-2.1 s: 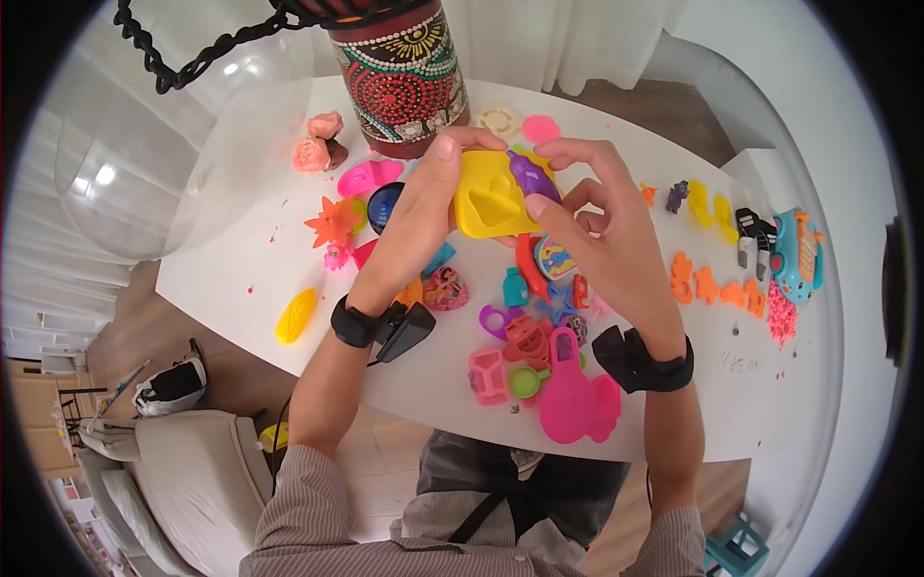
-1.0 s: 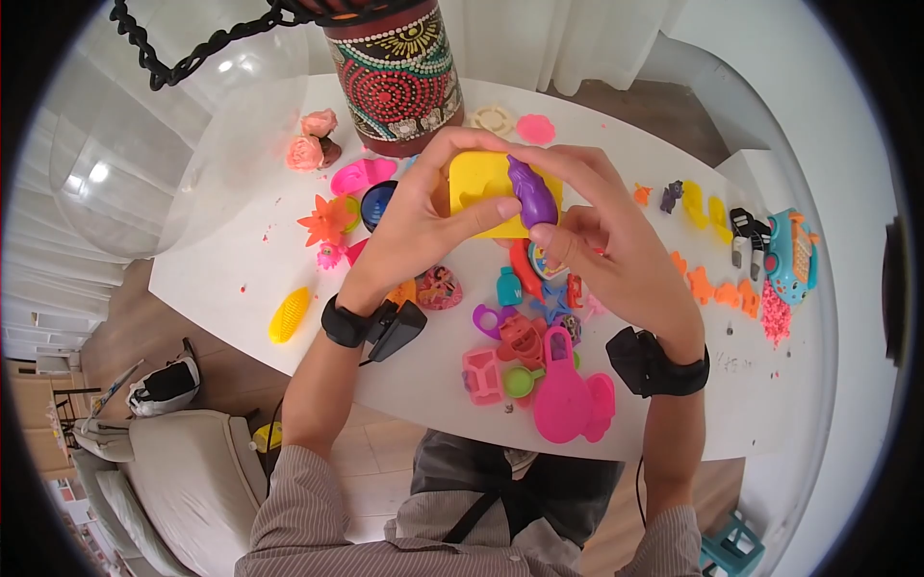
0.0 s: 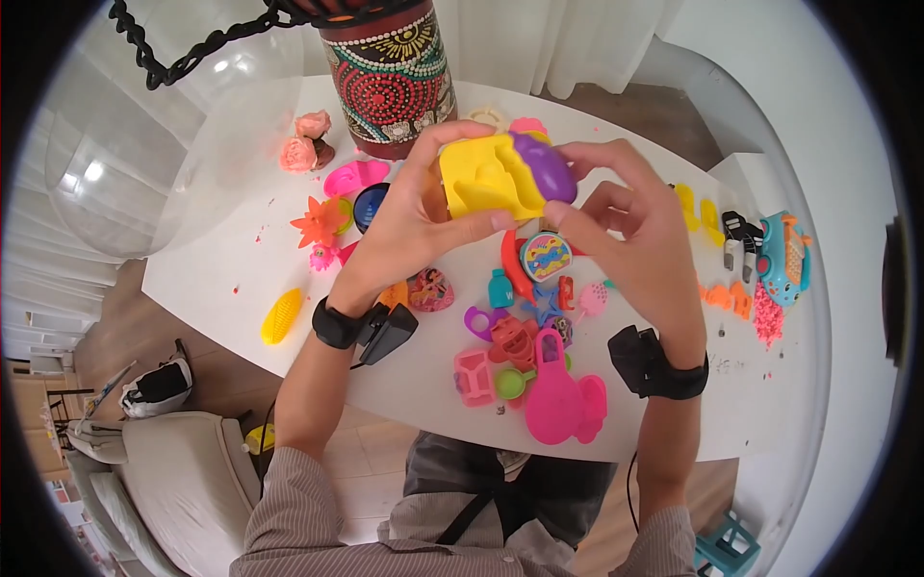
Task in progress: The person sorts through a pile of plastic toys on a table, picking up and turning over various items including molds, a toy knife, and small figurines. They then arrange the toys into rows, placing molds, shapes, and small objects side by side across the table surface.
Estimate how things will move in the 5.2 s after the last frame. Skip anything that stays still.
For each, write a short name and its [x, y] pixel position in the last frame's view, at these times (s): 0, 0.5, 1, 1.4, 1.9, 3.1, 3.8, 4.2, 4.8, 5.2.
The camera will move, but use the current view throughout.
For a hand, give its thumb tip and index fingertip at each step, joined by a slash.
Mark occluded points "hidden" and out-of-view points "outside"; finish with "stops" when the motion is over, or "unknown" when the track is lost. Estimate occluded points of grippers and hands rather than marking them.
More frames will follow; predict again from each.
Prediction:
yellow plastic mold: [491, 177] [490, 177] [489, 180] [491, 180] [486, 175] [505, 187] [539, 233] [662, 326] [733, 357] [734, 357]
purple toy eggplant: [546, 167] [528, 174] [528, 174] [535, 179] [521, 167] [558, 178] [593, 251] [690, 326] [747, 364] [747, 362]
left hand: [505, 224]/[493, 129] [506, 226]/[493, 133] [508, 221]/[490, 134] [506, 224]/[493, 137] [494, 195]/[486, 131] [510, 245]/[514, 146] [523, 295]/[551, 191] [519, 300]/[556, 216] [425, 152]/[426, 146] [454, 182]/[461, 168]
right hand: [558, 211]/[562, 155] [538, 215]/[543, 155] [526, 205]/[544, 158] [531, 206]/[547, 164] [537, 208]/[557, 145] [547, 188]/[565, 156] [555, 299]/[582, 201] [665, 373]/[692, 299] [729, 392]/[747, 337] [737, 386]/[758, 342]

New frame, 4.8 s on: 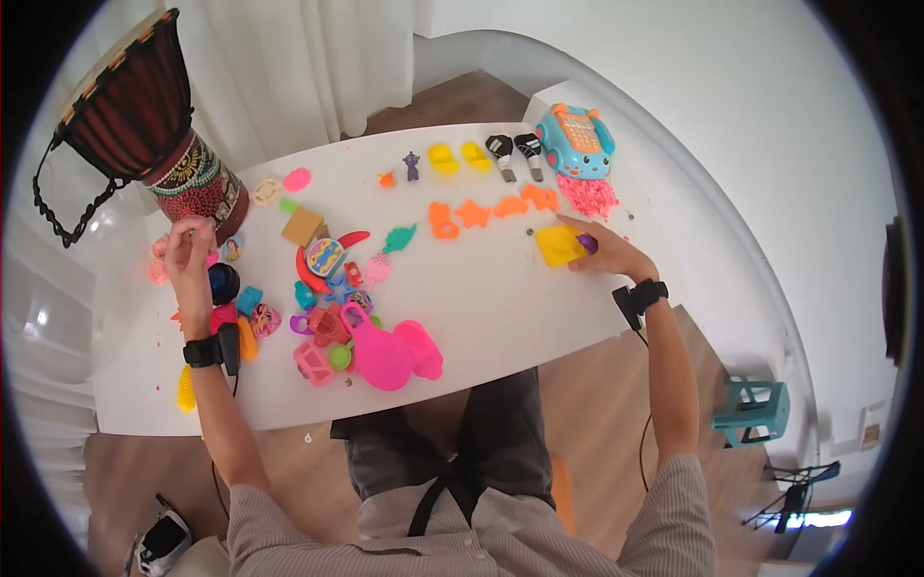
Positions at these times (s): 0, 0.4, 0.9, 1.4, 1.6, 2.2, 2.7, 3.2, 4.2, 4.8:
purple toy eggplant: [588, 242] [585, 241] [572, 229] stops
left hand: [211, 229]/[210, 225] [231, 238]/[233, 228] [222, 301]/[223, 292] [230, 291]/[230, 281] [227, 295]/[227, 286] [232, 304]/[232, 293] [244, 292]/[246, 283] [257, 216]/[265, 207] [254, 218]/[263, 214] [239, 225]/[254, 225]
right hand: [574, 273]/[559, 220] [575, 263]/[574, 217] [573, 236]/[580, 220] [577, 244]/[579, 223] [578, 240]/[578, 225] [570, 237]/[570, 215] [351, 320]/[336, 293] [360, 234]/[355, 225] [374, 214]/[370, 211] [351, 282]/[331, 260]

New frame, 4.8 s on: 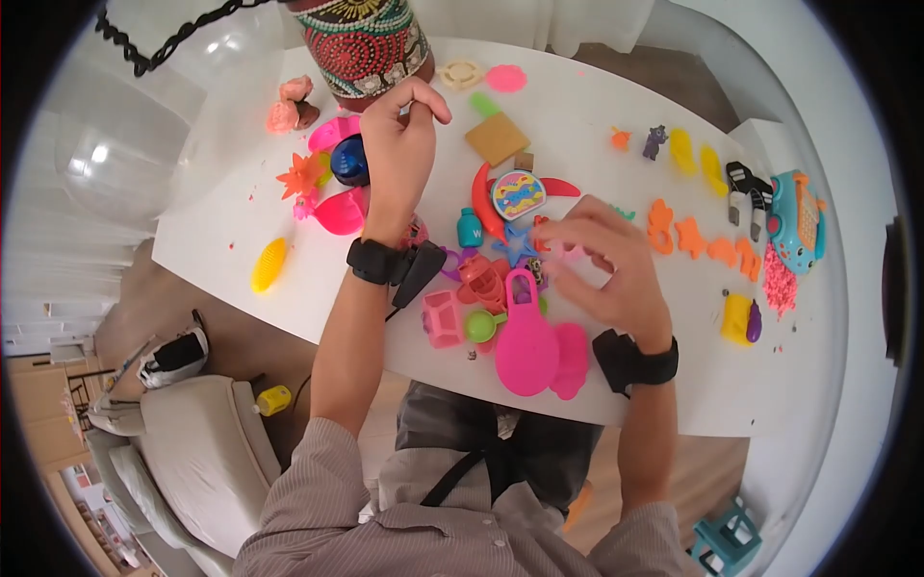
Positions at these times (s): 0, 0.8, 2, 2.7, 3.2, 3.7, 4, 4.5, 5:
small light pink toy piece: hidden hidden hidden hidden hidden [482, 342] [482, 342] [491, 321] [503, 295]
green toy scoop: [482, 326] [482, 326] [482, 326] [482, 326] [482, 326] [482, 326] [482, 326] [485, 301] [488, 299]
left hand: [419, 104]/[442, 114] [409, 102]/[432, 109] [403, 95]/[430, 103] [401, 99]/[419, 109] [400, 100]/[423, 109] [400, 102]/[423, 108] [395, 100]/[418, 106] [406, 103]/[428, 112] [411, 101]/[435, 112]
right hand: [553, 264]/[545, 225] [496, 300]/[500, 269] [588, 212]/[593, 206] [580, 218]/[586, 213] [588, 209]/[593, 202] [526, 300]/[525, 282] [494, 361]/[497, 336] [494, 333]/[488, 320] [492, 329]/[499, 321]

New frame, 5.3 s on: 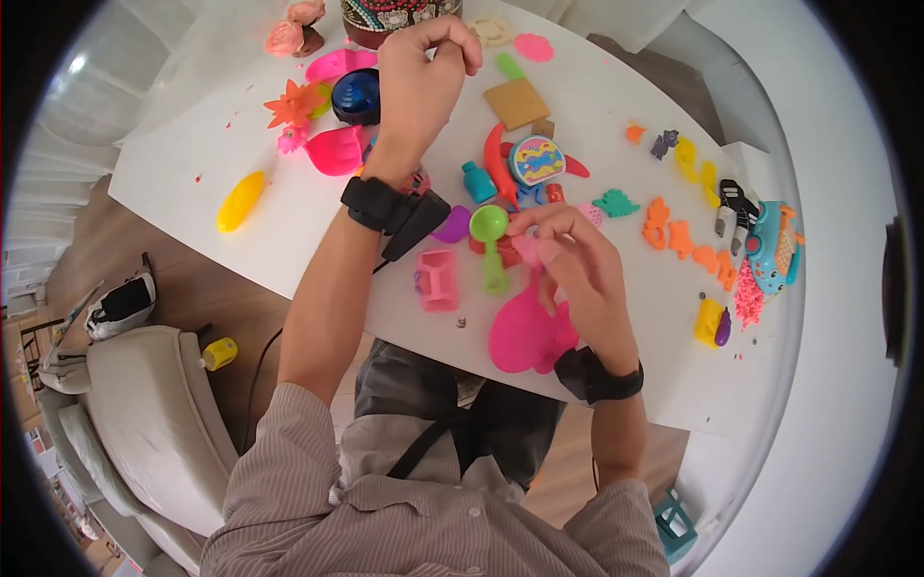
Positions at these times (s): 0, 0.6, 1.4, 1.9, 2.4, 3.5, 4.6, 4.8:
small light pink toy piece: [528, 248] [584, 202] [583, 199] [605, 198] [566, 195] [549, 174] [439, 170] [439, 170]
green toy scoop: [489, 229] [461, 226] stops
left hand: [451, 45]/[476, 59] [447, 45]/[474, 59] [425, 37]/[456, 47] [426, 38]/[456, 48] [453, 50]/[473, 54] [462, 67]/[483, 67] [457, 81]/[480, 76] [454, 81]/[480, 74]
right hand: [536, 246]/[528, 249] [607, 195]/[580, 191] [598, 205]/[596, 189] [620, 198]/[616, 193] [579, 215]/[578, 190] [546, 202]/[549, 173] [522, 68]/[520, 30] [521, 69]/[517, 37]

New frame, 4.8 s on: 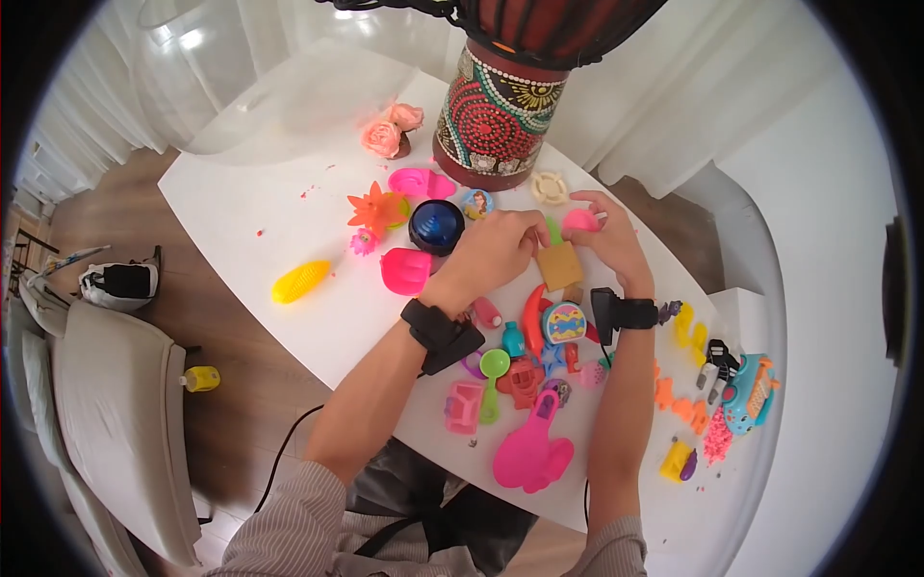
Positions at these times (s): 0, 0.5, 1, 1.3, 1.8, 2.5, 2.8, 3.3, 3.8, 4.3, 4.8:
pink scalloped disc: [580, 222] [563, 208] [547, 217] [544, 220] [537, 220] [528, 211] [538, 208] [549, 211] [549, 209] [538, 213] [544, 206]
cream wheel-shaped plastic piece: [549, 186] [549, 186] [549, 186] [560, 205] [562, 216] [578, 205] [579, 216] [571, 205] [560, 206] [542, 211] [547, 202]
left hand: [518, 240]/[539, 238] [535, 236]/[538, 215] [549, 238]/[542, 204] [546, 238]/[545, 196] [543, 234]/[540, 199] [523, 220]/[530, 184] [534, 223]/[529, 180] [545, 225]/[542, 180] [557, 223]/[542, 178] [538, 207]/[526, 178] [547, 213]/[527, 170]
right hand: [569, 233]/[573, 201] [576, 223]/[569, 220] [569, 218]/[567, 193] [559, 228]/[564, 211] [568, 223]/[569, 215] [595, 198]/[589, 180] [597, 206]/[587, 185] [588, 209]/[579, 185] [558, 218]/[557, 187] [566, 220]/[560, 186] [547, 223]/[552, 184]

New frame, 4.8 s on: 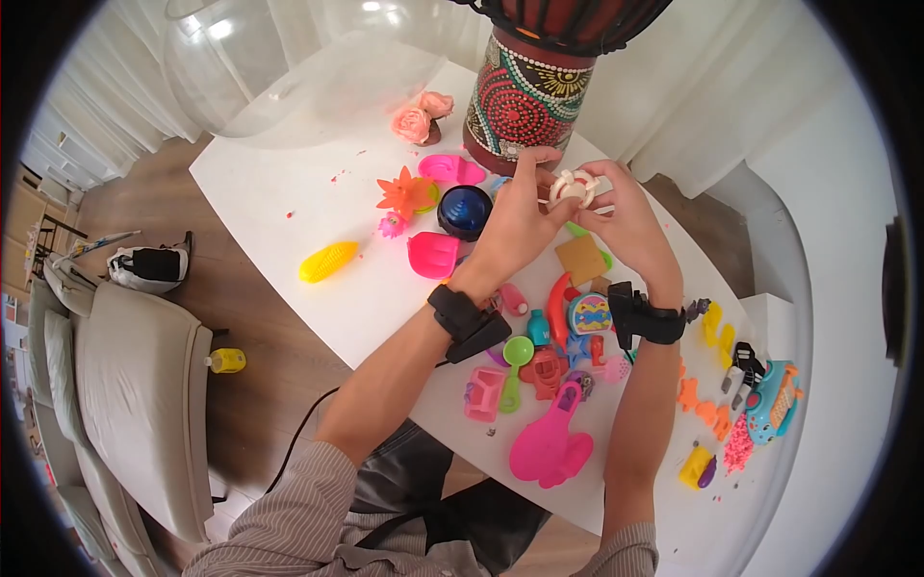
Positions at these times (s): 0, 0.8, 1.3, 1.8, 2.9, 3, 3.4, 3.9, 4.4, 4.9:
pink scalloped disc: [570, 189] [571, 185] [574, 171] [600, 180] [540, 162] [556, 186] [545, 222] stops
cream wheel-shaped plastic piece: [575, 189] [573, 186] [583, 180] [627, 188] [541, 260] [541, 260] [541, 260] [541, 260] hidden hidden
left hand: [576, 200]/[556, 157] [571, 194]/[559, 160] [579, 193]/[564, 164] [583, 190]/[567, 169] [521, 159]/[515, 139] [543, 179]/[542, 163] [548, 194]/[560, 178] [469, 167]/[483, 160] [428, 162]/[430, 156] [447, 166]/[453, 164]
right hand: [575, 211]/[581, 172] [592, 197]/[581, 167] [603, 185]/[590, 164] [635, 168]/[630, 161] [572, 234]/[558, 227] [577, 227]/[567, 217] [585, 234]/[577, 208] [549, 276]/[544, 234] [515, 286]/[511, 268] [504, 262]/[499, 236]

